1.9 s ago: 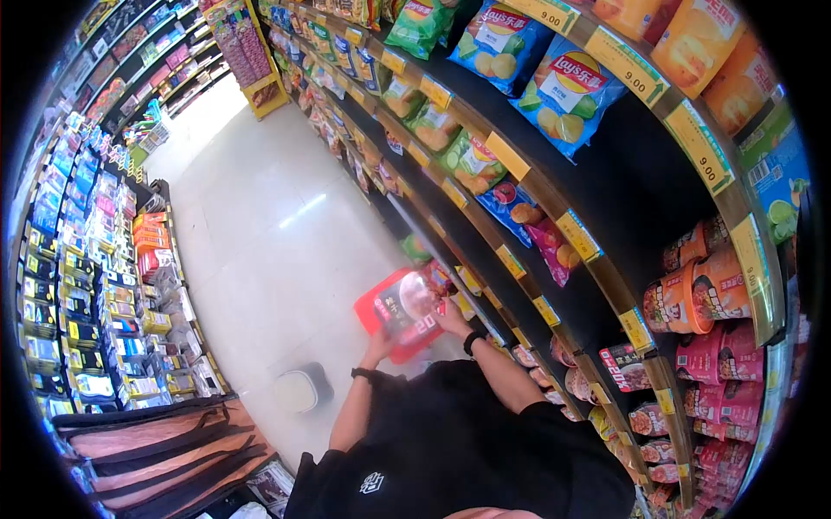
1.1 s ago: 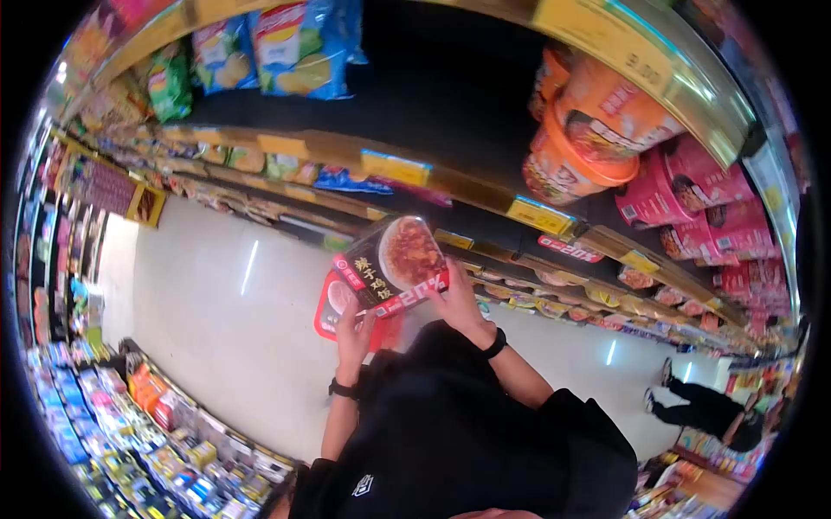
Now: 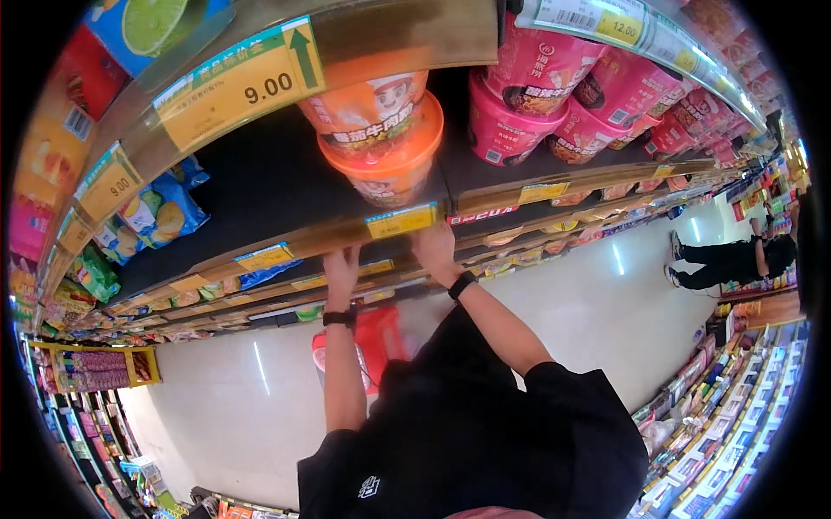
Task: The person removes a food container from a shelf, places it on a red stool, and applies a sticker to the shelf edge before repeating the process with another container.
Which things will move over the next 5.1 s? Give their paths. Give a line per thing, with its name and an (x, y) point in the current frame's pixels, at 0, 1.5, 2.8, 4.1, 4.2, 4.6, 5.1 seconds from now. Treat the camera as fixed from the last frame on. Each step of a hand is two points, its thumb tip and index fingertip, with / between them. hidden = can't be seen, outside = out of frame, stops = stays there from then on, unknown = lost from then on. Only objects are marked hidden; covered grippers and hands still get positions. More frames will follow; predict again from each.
black and red shredded pork rice meal box: (321, 358) (321, 358) (321, 358) (329, 378) (329, 378) (338, 372) (333, 333)
left hand: (357, 242)/(352, 238) (393, 223)/(390, 215) (414, 279)/(393, 251) (358, 391)/(355, 391) (355, 391)/(352, 392) (354, 387)/(354, 388) (341, 365)/(329, 360)
right hand: (411, 233)/(426, 214) (394, 235)/(394, 213) (402, 280)/(399, 247) (360, 347)/(348, 340) (348, 348)/(338, 335) (359, 358)/(349, 344) (372, 329)/(375, 306)

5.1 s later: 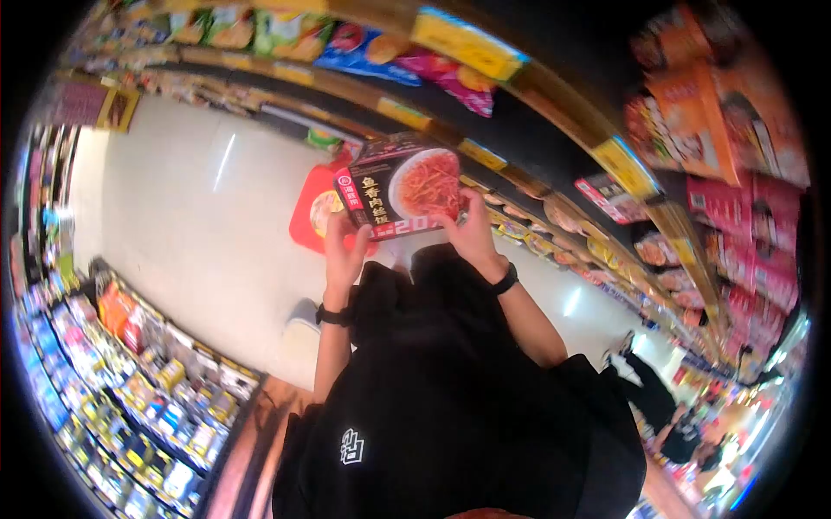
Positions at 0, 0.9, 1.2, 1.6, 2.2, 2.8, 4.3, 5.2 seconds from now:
black and red shredded pork rice meal box: (401, 189) (620, 196) (608, 186) (621, 201) (625, 203) (627, 204) (628, 203) (636, 206)
left hand: (369, 227)/(357, 212) (498, 123)/(490, 106) (507, 121)/(494, 103) (527, 131)/(512, 113) (530, 131)/(516, 122) (527, 129)/(515, 122) (506, 127)/(502, 123) (509, 131)/(510, 123)
right hand: (437, 215)/(458, 194) (575, 175)/(618, 195) (581, 175)/(617, 186) (586, 183)/(621, 191) (587, 184)/(623, 191) (593, 188)/(621, 195) (595, 191)/(614, 192) (579, 187)/(627, 196)

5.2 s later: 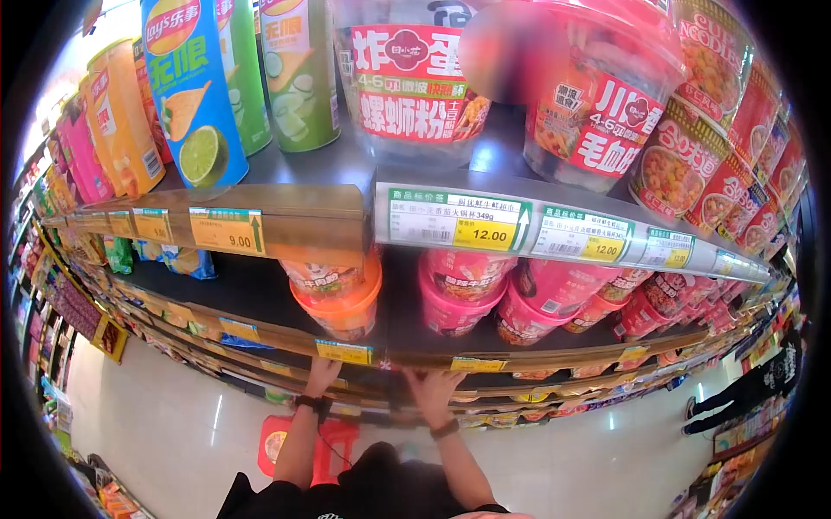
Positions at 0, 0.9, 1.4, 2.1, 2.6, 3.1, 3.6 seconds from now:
black and red shredded pork rice meal box: (383, 366) (375, 365) (375, 364) (370, 374) (359, 412) (327, 477) (314, 485)
left hand: (340, 356)/(341, 350) (340, 354)/(341, 347) (341, 353)/(342, 346) (348, 377)/(339, 363) (343, 445)/(334, 424) (324, 505)/(314, 493) (317, 507)/(313, 504)
right hand: (406, 370)/(445, 352) (382, 386)/(411, 366) (383, 387)/(409, 365) (399, 391)/(412, 373) (403, 431)/(409, 410) (372, 485)/(368, 468) (342, 480)/(335, 468)

